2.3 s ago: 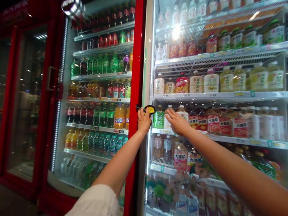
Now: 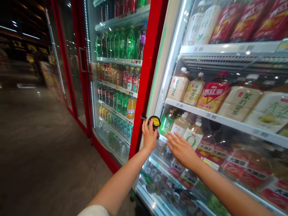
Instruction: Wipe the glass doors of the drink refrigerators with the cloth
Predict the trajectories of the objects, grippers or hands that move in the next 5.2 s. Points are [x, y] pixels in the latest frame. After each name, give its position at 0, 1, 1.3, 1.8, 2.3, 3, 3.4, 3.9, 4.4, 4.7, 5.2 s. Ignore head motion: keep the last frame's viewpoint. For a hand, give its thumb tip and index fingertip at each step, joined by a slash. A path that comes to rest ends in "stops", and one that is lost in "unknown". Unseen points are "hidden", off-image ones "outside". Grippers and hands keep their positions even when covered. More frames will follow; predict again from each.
yellow and dark gray cloth: [153, 122] [164, 119] [195, 154] [228, 163] [241, 176] outside outside outside outside outside outside
left hand: [155, 126]/[153, 117] [172, 129]/[169, 118] [191, 157]/[195, 148] [214, 162]/[227, 157] [233, 175]/[249, 178] [286, 161]/outside [277, 189]/outside outside outside outside unknown
right hand: [169, 146]/[166, 142] [216, 161]/[201, 154] [238, 186]/[222, 176] [274, 214]/[250, 196] outside/[264, 205] outside outside outside outside outside outside

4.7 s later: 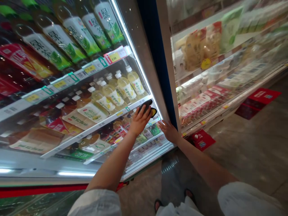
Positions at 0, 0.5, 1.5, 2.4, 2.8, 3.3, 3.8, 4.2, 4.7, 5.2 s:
yellow and dark gray cloth: [149, 110] [156, 109] [161, 109] [157, 100] [155, 100] [157, 106] [159, 107] [154, 105] [147, 111] [147, 112]
left hand: [146, 119]/[153, 115] [154, 118]/[160, 114] [158, 114]/[163, 111] [151, 115]/[151, 98] [140, 122]/[148, 109] [137, 121]/[143, 109] [138, 122]/[144, 110] [131, 124]/[136, 113] [125, 128]/[123, 115] [117, 134]/[116, 122]
right hand: [166, 131]/[158, 126] [169, 129]/[163, 122] [172, 120]/[165, 115] [158, 105]/[157, 97] [156, 107]/[149, 99] [157, 111]/[150, 108] [158, 112]/[153, 106] [153, 110]/[145, 109] [147, 117]/[139, 117] [146, 118]/[137, 118]

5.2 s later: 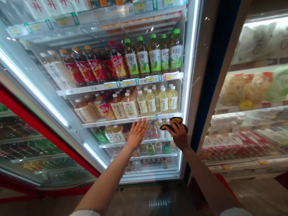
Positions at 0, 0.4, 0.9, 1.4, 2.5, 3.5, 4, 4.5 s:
yellow and dark gray cloth: [175, 124] [160, 127] [152, 133] [146, 129] [142, 128] [128, 128] [117, 128] [108, 130]
left hand: [142, 132]/[147, 121] [129, 138]/[134, 127] [120, 137]/[124, 126] [111, 137]/[114, 127] [106, 137]/[109, 128] [90, 147]/[95, 135] [83, 149]/[83, 136] [80, 151]/[84, 139]
right hand: [171, 129]/[164, 126] [157, 133]/[151, 130] [150, 138]/[143, 135] [144, 135]/[137, 130] [138, 136]/[131, 129] [123, 136]/[116, 131] [114, 137]/[106, 132] [107, 139]/[99, 135]

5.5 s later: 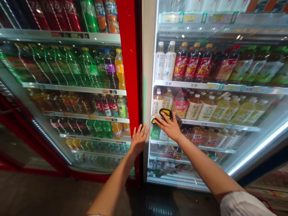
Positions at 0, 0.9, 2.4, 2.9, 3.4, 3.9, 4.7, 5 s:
yellow and dark gray cloth: [166, 116] [156, 114] [153, 90] [154, 34] outside outside [158, 95] [159, 112]
left hand: [143, 139]/[149, 128] [140, 138]/[144, 126] [140, 127]/[145, 114] [146, 102]/[146, 87] [146, 81]/[145, 63] [146, 85]/[145, 68] [143, 120]/[149, 108] [144, 129]/[148, 117]
right hand: [161, 124]/[155, 121] [151, 124]/[144, 121] [147, 103]/[142, 101] [144, 51]/[139, 49] outside [145, 20]/[136, 15] [152, 107]/[144, 104] [155, 121]/[147, 118]

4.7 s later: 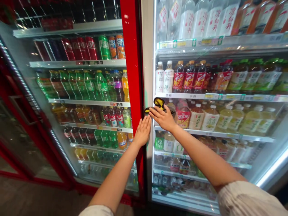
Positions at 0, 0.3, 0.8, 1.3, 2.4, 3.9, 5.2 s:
yellow and dark gray cloth: [160, 106] [162, 121] [172, 128] [173, 124] [189, 130] [230, 137] [265, 118]
left hand: [147, 129]/[152, 118] [148, 138]/[152, 127] [148, 133]/[153, 121] [148, 129]/[149, 118] [163, 131]/[165, 120] [196, 141]/[202, 127] [211, 141]/[218, 128]
right hand: [155, 117]/[148, 115] [158, 131]/[151, 128] [167, 135]/[159, 132] [164, 130]/[157, 124] [182, 137]/[176, 129] [219, 142]/[216, 133] [249, 128]/[247, 116]

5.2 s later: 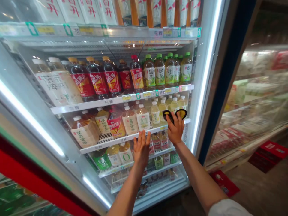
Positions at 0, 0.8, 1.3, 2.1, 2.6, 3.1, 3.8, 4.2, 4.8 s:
yellow and dark gray cloth: [176, 115] [178, 125] [184, 120] [204, 109] [202, 111] [203, 102] [206, 88] [205, 99] [201, 90]
left hand: [150, 147]/[150, 132] [155, 145]/[154, 131] [169, 134]/[173, 121] [182, 130]/[187, 119] [184, 126]/[190, 114] [182, 123]/[189, 110] [180, 123]/[186, 109] [178, 124]/[183, 110] [176, 122]/[179, 107]
right hand: [170, 126]/[166, 116] [174, 133]/[169, 123] [181, 127]/[176, 119] [202, 116]/[200, 108] [199, 116]/[198, 109] [201, 106]/[200, 98] [200, 97]/[202, 87] [204, 106]/[199, 99] [195, 98]/[193, 89]

